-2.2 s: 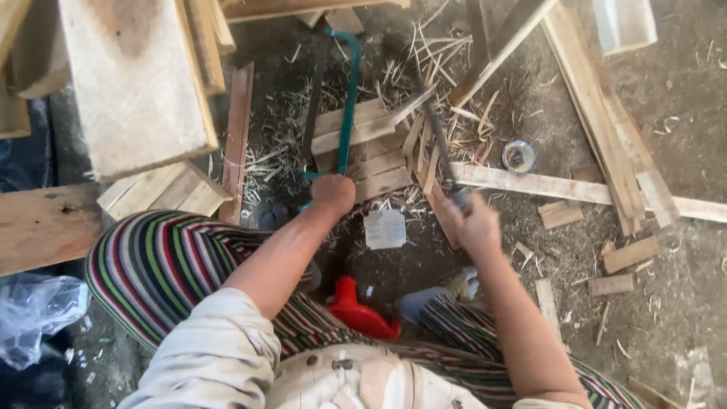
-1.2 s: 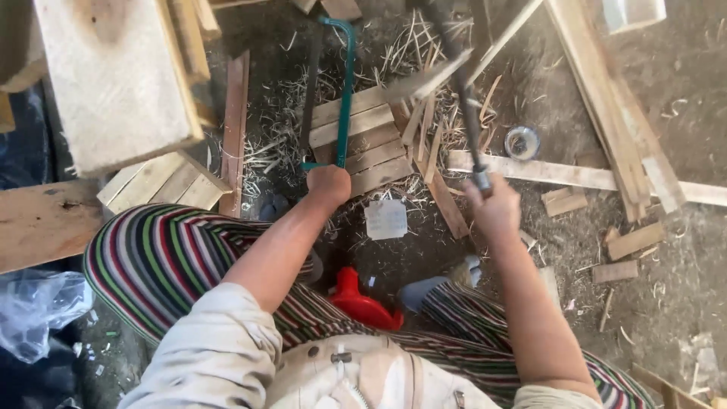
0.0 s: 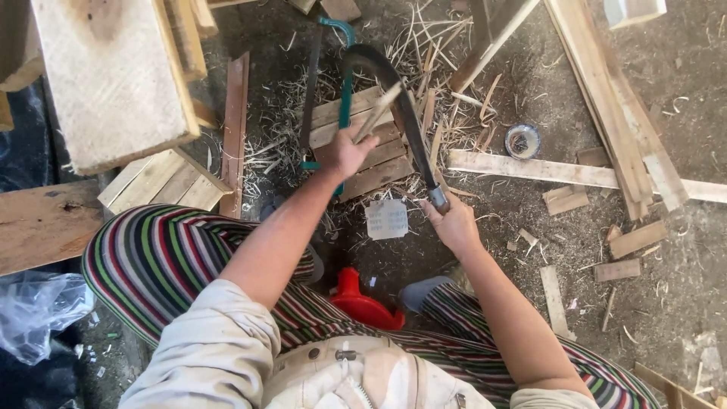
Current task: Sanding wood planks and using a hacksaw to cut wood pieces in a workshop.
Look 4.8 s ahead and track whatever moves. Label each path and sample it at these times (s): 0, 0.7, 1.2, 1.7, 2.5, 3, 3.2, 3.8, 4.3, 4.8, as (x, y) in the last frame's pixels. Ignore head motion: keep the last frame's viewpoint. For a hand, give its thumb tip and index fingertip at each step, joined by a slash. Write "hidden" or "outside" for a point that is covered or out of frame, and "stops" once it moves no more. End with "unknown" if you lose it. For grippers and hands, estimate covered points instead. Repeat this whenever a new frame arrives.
curved billhook knife with long handle: (425, 168) (441, 173) (409, 176) (403, 176) (410, 170) (411, 169) (402, 175) (421, 154) (406, 173) (408, 156)
short flat wooden slat: (377, 114) (381, 163) (372, 157) (369, 141) (379, 144) (380, 142) (380, 143) (381, 141) (382, 139) (384, 117)
left hand: (379, 136)/(373, 139) (395, 163)/(404, 173) (370, 150)/(372, 159) (371, 154)/(361, 153) (369, 147)/(357, 154) (371, 146)/(353, 157) (371, 148)/(353, 158) (372, 143)/(356, 152) (381, 143)/(365, 150) (380, 123)/(364, 128)
right hand: (423, 208)/(436, 210) (446, 200)/(461, 206) (418, 201)/(428, 211) (408, 200)/(417, 210) (415, 194)/(423, 206) (416, 193)/(423, 204) (407, 198)/(418, 211) (425, 181)/(429, 187) (421, 194)/(416, 218) (417, 178)/(412, 200)

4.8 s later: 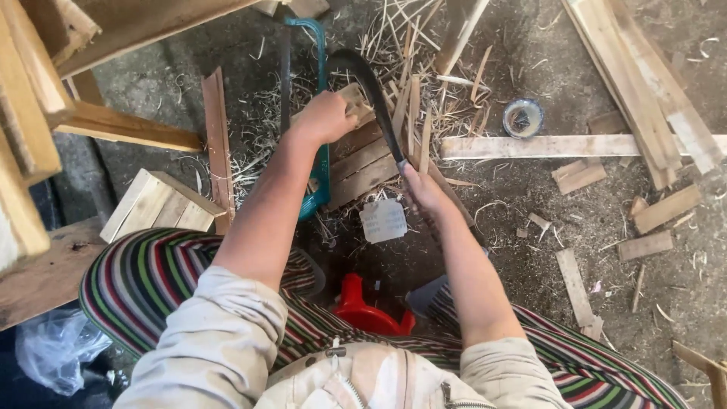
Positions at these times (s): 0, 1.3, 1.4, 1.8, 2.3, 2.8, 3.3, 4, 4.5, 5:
curved billhook knife with long handle: (393, 145) (399, 147) (405, 144) (415, 142) (404, 149) (408, 131) (403, 157) (401, 148) (404, 154) (404, 144)
short flat wooden slat: (356, 110) (355, 106) (358, 105) (385, 100) (364, 101) (364, 109) (357, 111) (359, 105) (360, 108) (365, 109)
left hand: (351, 118)/(338, 126) (351, 113)/(337, 120) (348, 111)/(336, 120) (337, 147)/(330, 151) (367, 104)/(354, 98) (363, 103)/(348, 105) (359, 115)/(343, 106) (355, 107)/(340, 124) (352, 111)/(341, 129) (357, 116)/(337, 136)
right hand: (405, 168)/(405, 192) (411, 169)/(417, 180) (410, 162)/(421, 167) (420, 169)/(431, 175) (412, 172)/(425, 183) (413, 158)/(420, 167) (411, 177)/(427, 186) (408, 168)/(416, 181) (413, 173)/(424, 179) (411, 165)/(423, 171)

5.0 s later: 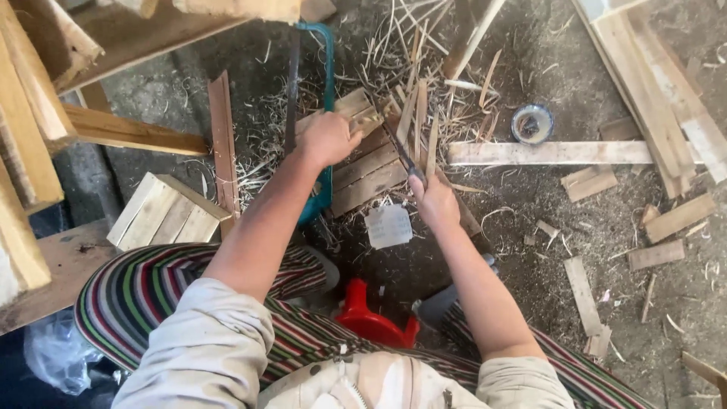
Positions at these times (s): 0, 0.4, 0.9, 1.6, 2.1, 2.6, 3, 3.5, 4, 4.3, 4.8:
curved billhook knife with long handle: (403, 155) (404, 164) (401, 152) (410, 165) (402, 167) (404, 162) (409, 164) (424, 159) (417, 161) (410, 155) (416, 152)
left hand: (355, 128)/(335, 147) (356, 130)/(333, 143) (351, 125)/(334, 142) (350, 132)/(328, 139) (354, 134)/(336, 139) (355, 133)/(346, 131) (353, 131)/(346, 127) (344, 128)/(332, 136) (347, 123)/(338, 139) (346, 119)/(336, 135) (348, 121)/(332, 135)
right hand: (410, 177)/(423, 181) (412, 184)/(423, 193) (407, 175)/(420, 177) (420, 182)/(436, 189) (413, 188)/(421, 190) (413, 185)/(431, 184) (416, 184)/(434, 187) (428, 184)/(439, 193) (426, 186)/(438, 180) (417, 178)/(430, 179) (420, 176)/(432, 178)

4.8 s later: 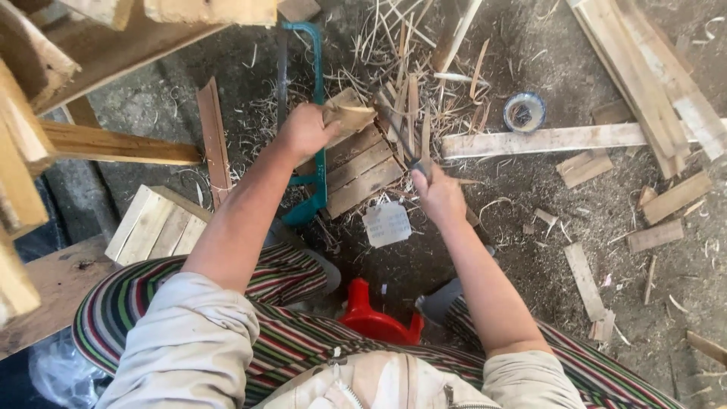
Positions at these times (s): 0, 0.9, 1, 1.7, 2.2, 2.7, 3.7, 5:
left hand: (338, 122)/(322, 136) (334, 118)/(323, 133) (335, 120)/(326, 134) (340, 129)/(327, 137) (335, 131)/(319, 140) (339, 131)/(332, 125) (338, 127)/(329, 132) (336, 130)/(333, 127)
right hand: (414, 173)/(426, 174) (413, 170)/(425, 181) (415, 172)/(426, 182) (416, 173)/(424, 184) (419, 179)/(430, 190) (419, 179)/(430, 182) (411, 176)/(423, 181) (410, 175)/(424, 176)

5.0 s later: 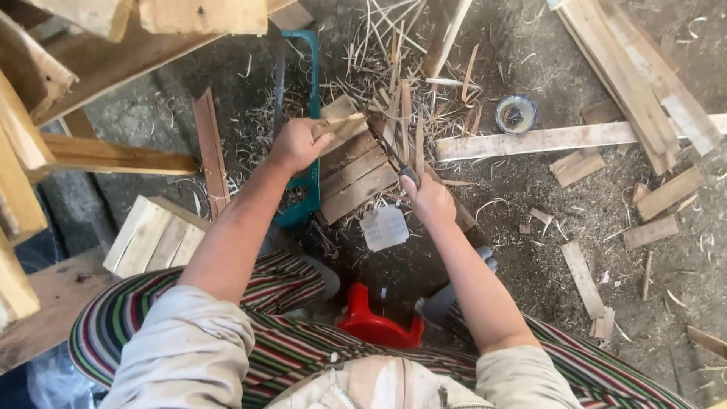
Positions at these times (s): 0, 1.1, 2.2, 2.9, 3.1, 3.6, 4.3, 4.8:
curved billhook knife with long handle: (393, 156) (412, 164) (418, 178) (430, 158) (423, 153) (376, 162) (381, 159) (384, 162)
short flat wooden slat: (338, 124) (342, 154) (381, 134) (339, 114) (341, 116) (343, 124) (346, 124) (342, 128)
left hand: (330, 139)/(326, 136) (353, 111)/(349, 109) (344, 113)/(347, 104) (321, 111)/(312, 106) (326, 116)/(314, 109) (329, 125)/(320, 124) (334, 125)/(323, 137) (337, 140)/(327, 146)
right hand: (403, 181)/(417, 182) (422, 195)/(436, 195) (452, 146)/(410, 163) (434, 194)/(435, 188) (425, 195)/(423, 182) (382, 187)/(398, 191) (386, 182)/(404, 187) (391, 182)/(399, 196)

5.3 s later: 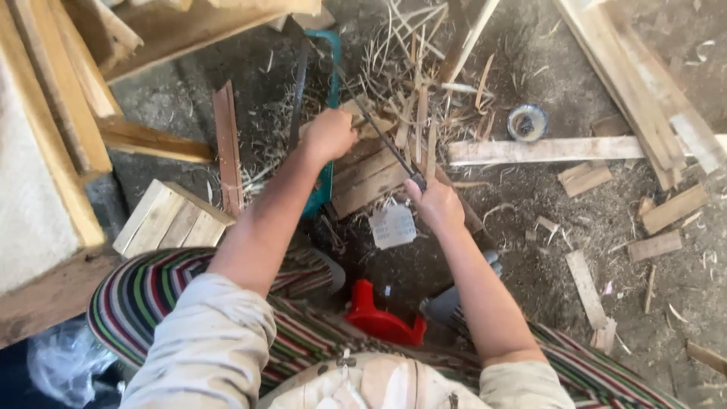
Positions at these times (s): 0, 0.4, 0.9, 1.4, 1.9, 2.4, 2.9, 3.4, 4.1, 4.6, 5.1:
curved billhook knife with long handle: (403, 162) (397, 152) (410, 158) (401, 158) (401, 157) (417, 158) (407, 159) (407, 169) (392, 180) (394, 163) (384, 168)
short flat wooden slat: (366, 127) (362, 120) (364, 122) (363, 121) (362, 123) (358, 125) (357, 127) (355, 130) (362, 139) (392, 146) (376, 133)
left hand: (354, 130)/(343, 136) (351, 127)/(341, 139) (353, 128)/(344, 136) (351, 128)/(339, 139) (347, 133)/(339, 138) (347, 129)/(340, 145) (341, 137)/(338, 135) (336, 138)/(336, 137) (340, 148)/(347, 153) (360, 178)/(369, 157) (365, 170)/(367, 150)
right hand: (407, 177)/(425, 175) (401, 174)/(421, 169) (414, 179)/(424, 192) (402, 175)/(421, 177) (405, 177)/(418, 184) (423, 176)/(430, 185) (408, 183)/(425, 194) (416, 190)/(429, 197) (399, 203)/(416, 203) (399, 188)/(404, 171) (391, 188)/(404, 187)

